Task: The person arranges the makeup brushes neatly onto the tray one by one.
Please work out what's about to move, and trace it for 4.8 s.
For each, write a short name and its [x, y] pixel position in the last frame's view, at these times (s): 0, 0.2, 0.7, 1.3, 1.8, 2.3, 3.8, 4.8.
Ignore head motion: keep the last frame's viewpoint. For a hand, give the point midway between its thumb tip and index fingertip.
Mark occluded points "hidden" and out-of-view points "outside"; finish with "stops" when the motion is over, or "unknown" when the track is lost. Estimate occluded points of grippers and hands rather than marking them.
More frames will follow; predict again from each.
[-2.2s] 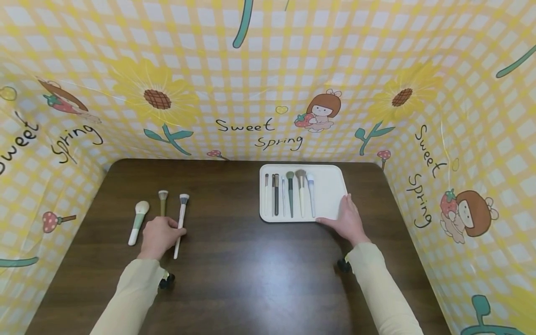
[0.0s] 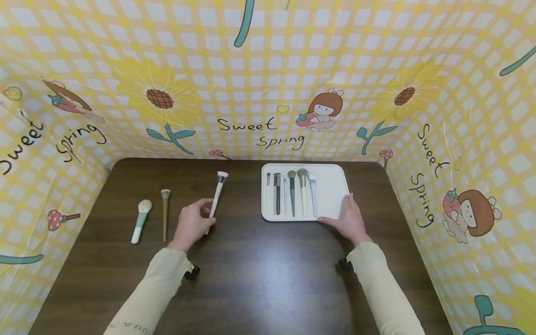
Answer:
white long-handled makeup brush: [214, 202] [219, 203] [227, 200] [241, 194] [247, 190] [261, 189] [299, 187] [321, 183]
left hand: [206, 209] [211, 209] [219, 207] [233, 201] [240, 198] [252, 197] [290, 194] [311, 187]

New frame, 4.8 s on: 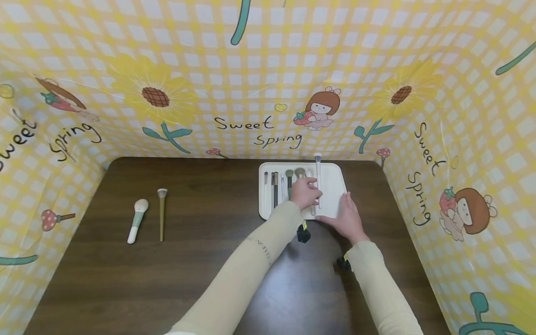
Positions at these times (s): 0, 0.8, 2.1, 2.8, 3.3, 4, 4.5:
left hand: [309, 186] [316, 194] [317, 201] [321, 203] [320, 202] [320, 202] [317, 189]

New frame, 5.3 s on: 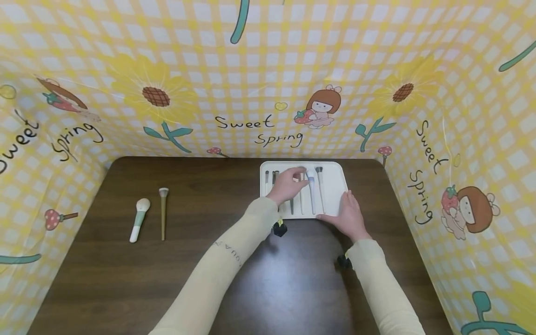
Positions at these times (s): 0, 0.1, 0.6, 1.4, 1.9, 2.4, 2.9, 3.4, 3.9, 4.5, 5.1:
left hand: [297, 174] [294, 175] [280, 172] [251, 172] [228, 178] [201, 189] [179, 201] [160, 215] [159, 228] [162, 230] [169, 227]

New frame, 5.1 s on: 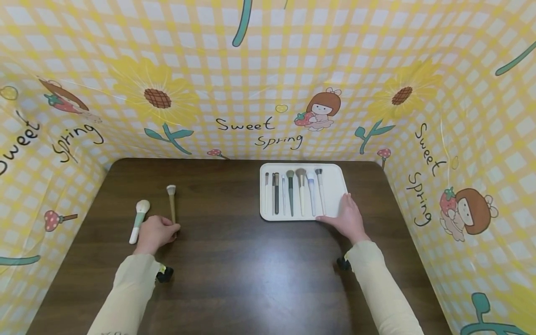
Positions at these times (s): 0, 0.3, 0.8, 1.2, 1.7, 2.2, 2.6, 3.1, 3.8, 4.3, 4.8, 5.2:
olive-handled makeup brush: [173, 210] [180, 206] [196, 197] [214, 191] [235, 187] [261, 193] [277, 195] [285, 197] [306, 196] [311, 198] [319, 194] [330, 189]
left hand: [169, 228] [175, 225] [190, 215] [207, 206] [229, 203] [250, 211] [265, 214] [272, 217] [267, 203] stops

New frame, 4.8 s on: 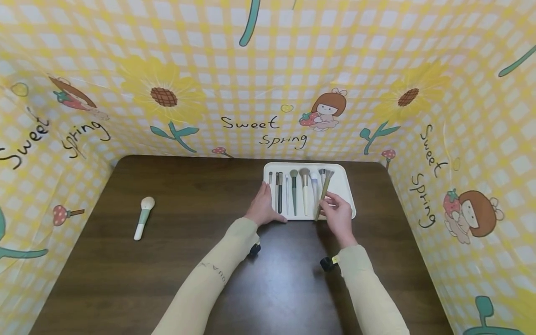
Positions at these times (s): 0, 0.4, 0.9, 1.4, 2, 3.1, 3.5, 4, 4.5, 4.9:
olive-handled makeup brush: [322, 195] [334, 190] [336, 188] [335, 191] stops
right hand: [312, 196] [323, 192] [327, 190] [326, 193] [327, 192] [332, 196] [325, 200] stops

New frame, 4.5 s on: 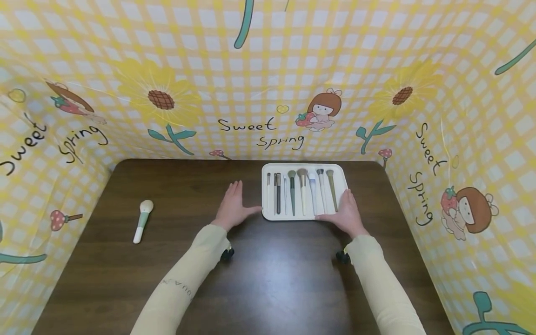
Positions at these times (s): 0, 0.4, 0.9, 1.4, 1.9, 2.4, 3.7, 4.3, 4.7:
mint green and white makeup brush: [142, 221] [142, 221] [142, 221] [142, 221] [142, 221] [142, 222] [157, 208] [171, 203] [180, 201]
left hand: [242, 193] [224, 194] [192, 197] [154, 204] [136, 219] [135, 232] [152, 218] [166, 212] [174, 210]

